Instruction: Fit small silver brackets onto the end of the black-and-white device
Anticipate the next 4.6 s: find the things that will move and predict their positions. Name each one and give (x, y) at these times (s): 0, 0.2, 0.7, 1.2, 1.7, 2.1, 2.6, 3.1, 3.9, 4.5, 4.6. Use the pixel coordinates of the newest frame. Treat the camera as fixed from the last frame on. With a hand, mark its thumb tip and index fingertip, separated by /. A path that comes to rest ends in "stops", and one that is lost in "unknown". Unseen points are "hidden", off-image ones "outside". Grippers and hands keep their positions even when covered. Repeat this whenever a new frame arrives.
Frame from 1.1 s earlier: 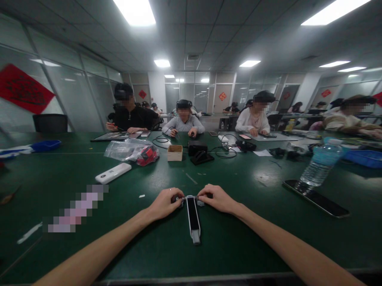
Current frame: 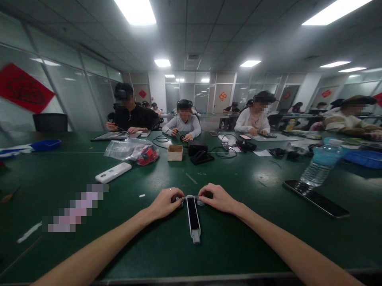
left hand: (180, 201)/(184, 199) (179, 201)/(184, 199) (180, 201)/(184, 199) (180, 201)/(184, 199) (180, 201)/(184, 199) (180, 201)/(185, 200) (180, 201)/(185, 199) (180, 201)/(184, 199) (179, 200)/(183, 197) (189, 204)/(188, 200) (189, 203)/(188, 201)
right hand: (200, 199)/(200, 198) (200, 199)/(200, 198) (200, 199)/(200, 198) (200, 199)/(199, 198) (199, 197)/(198, 200) (200, 195)/(200, 197) (201, 191)/(200, 196) (202, 188)/(199, 197) (215, 189)/(212, 189) (189, 200)/(189, 201) (189, 201)/(189, 201)

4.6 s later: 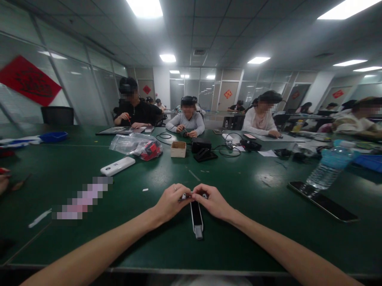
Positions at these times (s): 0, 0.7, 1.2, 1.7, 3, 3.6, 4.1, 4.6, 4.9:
left hand: (192, 199)/(190, 197) (182, 190)/(184, 189) (181, 195)/(182, 194) (184, 196)/(186, 196) (184, 196)/(184, 196) (183, 195)/(184, 196) (183, 195)/(183, 196) (181, 194)/(184, 195) (181, 193)/(183, 195)
right hand: (192, 196)/(192, 197) (198, 191)/(199, 192) (201, 194)/(202, 194) stops

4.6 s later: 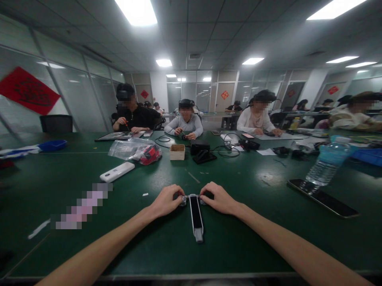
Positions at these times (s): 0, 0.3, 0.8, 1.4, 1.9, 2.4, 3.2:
black-and-white elongated device: (196, 217) (196, 217) (196, 217) (207, 206) (266, 169) (263, 166) (261, 165)
small silver bracket: (183, 201) (183, 201) (183, 201) (189, 197) (252, 165) hidden hidden
left hand: (181, 197)/(184, 197) (181, 196)/(184, 198) (182, 191)/(185, 192) (177, 190)/(181, 191) (182, 192)/(185, 192) (183, 194)/(187, 195) (184, 197)/(188, 198)
right hand: (202, 197)/(202, 197) (202, 196)/(202, 197) (212, 181)/(212, 182) (201, 203)/(202, 194) (260, 167)/(264, 165) (261, 165)/(255, 161) (261, 167)/(255, 160)

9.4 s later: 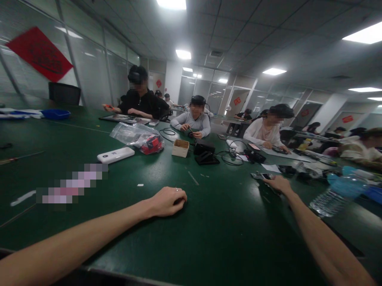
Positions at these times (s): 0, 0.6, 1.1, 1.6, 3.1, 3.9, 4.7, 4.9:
black-and-white elongated device: (272, 183) (271, 184) (270, 183) (271, 183) (284, 191) (281, 186) (280, 184) (279, 183)
right hand: (263, 179)/(270, 185) (264, 179)/(271, 187) (264, 180)/(271, 184) (265, 180)/(271, 180) (277, 175)/(275, 184) (277, 181)/(283, 181) unknown

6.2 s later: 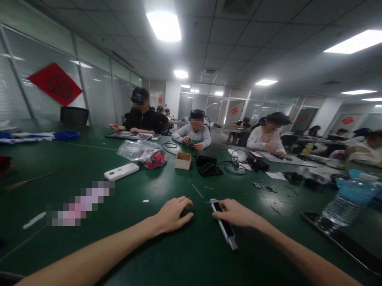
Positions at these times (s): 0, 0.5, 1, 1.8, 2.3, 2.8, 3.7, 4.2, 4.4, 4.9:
black-and-white elongated device: (223, 223) (201, 235) (198, 231) stops
small silver bracket: (257, 186) (257, 186) (257, 186) (257, 186) (257, 186) hidden hidden (225, 214) stops
small silver bracket: (270, 189) (270, 189) (270, 189) hidden hidden hidden hidden hidden (237, 218) (236, 218)
right hand: (214, 213)/(220, 216) (200, 210)/(205, 219) (204, 212)/(203, 212) (269, 186)/(284, 190) (264, 181)/(276, 183) unknown

